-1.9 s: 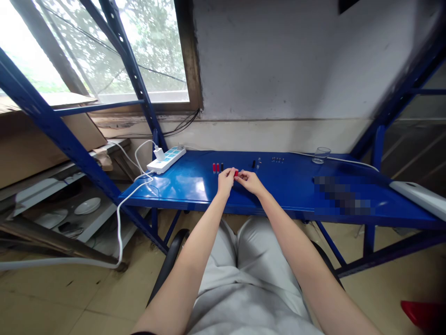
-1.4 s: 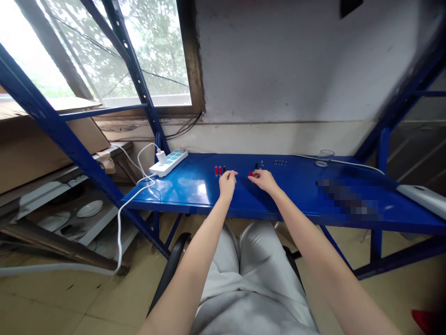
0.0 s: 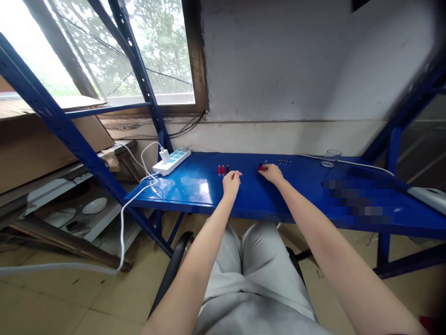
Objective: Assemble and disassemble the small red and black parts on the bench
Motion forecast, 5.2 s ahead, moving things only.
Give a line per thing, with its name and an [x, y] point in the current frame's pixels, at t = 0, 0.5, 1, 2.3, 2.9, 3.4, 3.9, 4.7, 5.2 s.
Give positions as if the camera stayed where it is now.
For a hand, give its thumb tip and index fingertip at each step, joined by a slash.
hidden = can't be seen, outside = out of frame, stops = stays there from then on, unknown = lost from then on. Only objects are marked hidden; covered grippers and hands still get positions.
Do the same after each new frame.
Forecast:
black plastic sleeve: [227, 168] [227, 168] [227, 168] [229, 170] [229, 171] [245, 167] [245, 172] stops
left hand: [238, 171]/[243, 175] [239, 171]/[243, 175] [229, 171]/[233, 173] [221, 172]/[224, 176] [221, 172]/[224, 176] [239, 169]/[234, 164] [248, 175]/[246, 171] stops
right hand: [259, 172]/[262, 172] [264, 173]/[266, 173] [263, 173]/[266, 174] [225, 175]/[226, 172] [228, 175]/[228, 173] [247, 170]/[242, 164] [255, 172]/[246, 168] [257, 168]/[255, 177] [258, 167]/[256, 177]

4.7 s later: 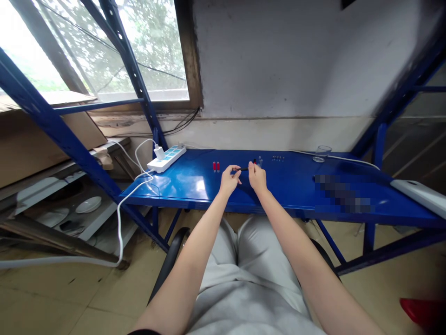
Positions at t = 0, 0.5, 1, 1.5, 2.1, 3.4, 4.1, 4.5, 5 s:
left hand: [241, 172]/[240, 169] [242, 170]/[241, 168] [240, 169]/[240, 172] [236, 168]/[237, 172] [235, 167]/[235, 166] [232, 166]/[233, 167] [230, 165]/[232, 167] stops
right hand: [250, 163]/[248, 173] [251, 163]/[249, 173] [250, 163]/[250, 174] [246, 165]/[247, 174] [243, 166]/[243, 169] [242, 167]/[242, 172] [242, 168]/[241, 170] stops

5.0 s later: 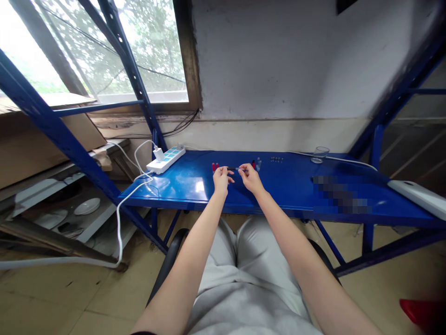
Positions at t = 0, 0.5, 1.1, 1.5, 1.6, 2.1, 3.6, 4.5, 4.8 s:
black plastic sleeve: [232, 168] [233, 167] [235, 174] [236, 173] [236, 173] [247, 168] [254, 169] stops
small clear plastic tube: [238, 168] [238, 165] [235, 168] hidden hidden hidden hidden [259, 171] [258, 171]
left hand: [226, 166]/[228, 168] [232, 166]/[233, 170] [233, 166]/[234, 170] [234, 169]/[236, 171] stops
right hand: [240, 170]/[239, 169] [243, 167]/[243, 167] [235, 176]/[236, 176] [235, 178]/[236, 179] [234, 178]/[235, 178] [246, 171]/[247, 172] [253, 172]/[255, 172] [258, 171]/[260, 173] [258, 173]/[260, 173]

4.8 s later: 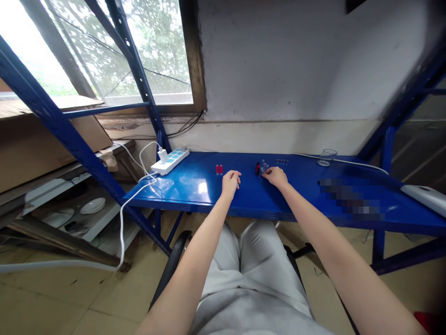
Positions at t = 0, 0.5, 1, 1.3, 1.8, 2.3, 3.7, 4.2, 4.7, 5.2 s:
red plastic sleeve: [221, 169] [221, 169] [221, 169] [221, 169] [221, 169] [222, 170] [240, 171] [239, 171] [244, 176] [242, 178]
left hand: [238, 173]/[241, 175] [239, 175]/[242, 177] [236, 175]/[238, 172] [232, 173]/[233, 168] [222, 178]/[220, 163] [222, 173]/[222, 164] [237, 170]/[236, 169] [236, 171]/[235, 170] [241, 174]/[240, 176] [241, 174]/[242, 174]
right hand: [263, 175]/[265, 175] [266, 164]/[266, 168] [259, 168]/[256, 169] [255, 170]/[253, 172] [253, 171]/[251, 174] [252, 172]/[250, 175] [255, 169]/[255, 177] [256, 168]/[257, 178] [248, 173]/[247, 176] [242, 180]/[242, 180]

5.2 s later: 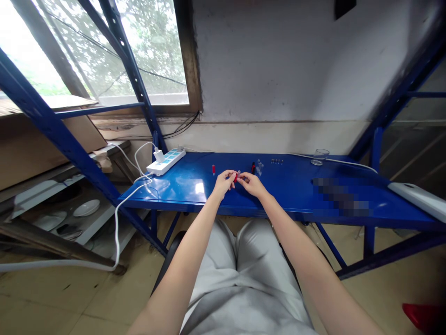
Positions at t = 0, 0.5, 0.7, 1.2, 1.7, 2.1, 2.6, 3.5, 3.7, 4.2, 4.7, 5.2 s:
red plastic sleeve: [237, 178] [239, 176] [251, 173] stops
small clear plastic tube: [238, 172] hidden hidden hidden hidden [260, 177] [261, 177] hidden hidden hidden hidden hidden
left hand: [237, 174]/[237, 174] [237, 175]/[238, 175] [237, 175]/[237, 176] [237, 176]/[238, 178] [237, 176]/[238, 178] [237, 176]/[238, 178] [229, 171]/[229, 172] [209, 170]/[209, 170] [204, 167]/[204, 166] [215, 160]/[215, 159] [218, 166]/[216, 166] [221, 163]/[222, 167]
right hand: [238, 179]/[237, 179] [239, 179]/[240, 180] [250, 175]/[251, 177] [254, 175]/[255, 176] [253, 175]/[255, 177] [259, 176]/[260, 177] [259, 176]/[261, 178] [260, 171]/[265, 171] [263, 167]/[267, 167] [264, 167]/[263, 166] [264, 167]/[262, 166] [257, 170]/[255, 170]

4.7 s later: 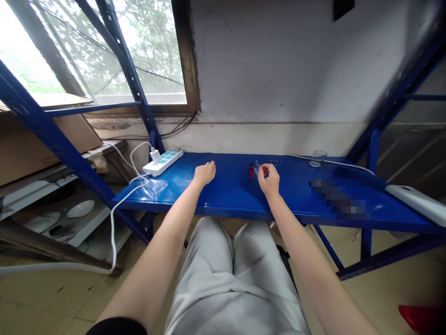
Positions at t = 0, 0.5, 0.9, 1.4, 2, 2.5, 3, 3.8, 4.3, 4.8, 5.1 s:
red plastic sleeve: [215, 170] [220, 170] [233, 174] [233, 176] [233, 176] [232, 175] [227, 171] [231, 174] [250, 175] stops
small clear plastic tube: hidden hidden [238, 174] [238, 176] [238, 176] [237, 175] [235, 175] [259, 175] [259, 178] stops
left hand: [215, 167]/[214, 167] [219, 164]/[220, 169] [231, 170]/[234, 172] [231, 172]/[234, 174] [230, 172]/[233, 173] [231, 173]/[233, 174] [230, 172]/[230, 172] [236, 175]/[235, 176] [254, 178]/[251, 179] [255, 181]/[249, 180] [252, 179]/[254, 171]
right hand: [262, 168]/[259, 168] [254, 172]/[252, 171] [240, 179]/[239, 176] [241, 178]/[238, 178] [241, 178]/[238, 177] [240, 179]/[236, 176] [240, 180]/[237, 177] [260, 178]/[260, 178] [260, 180]/[260, 181] stops

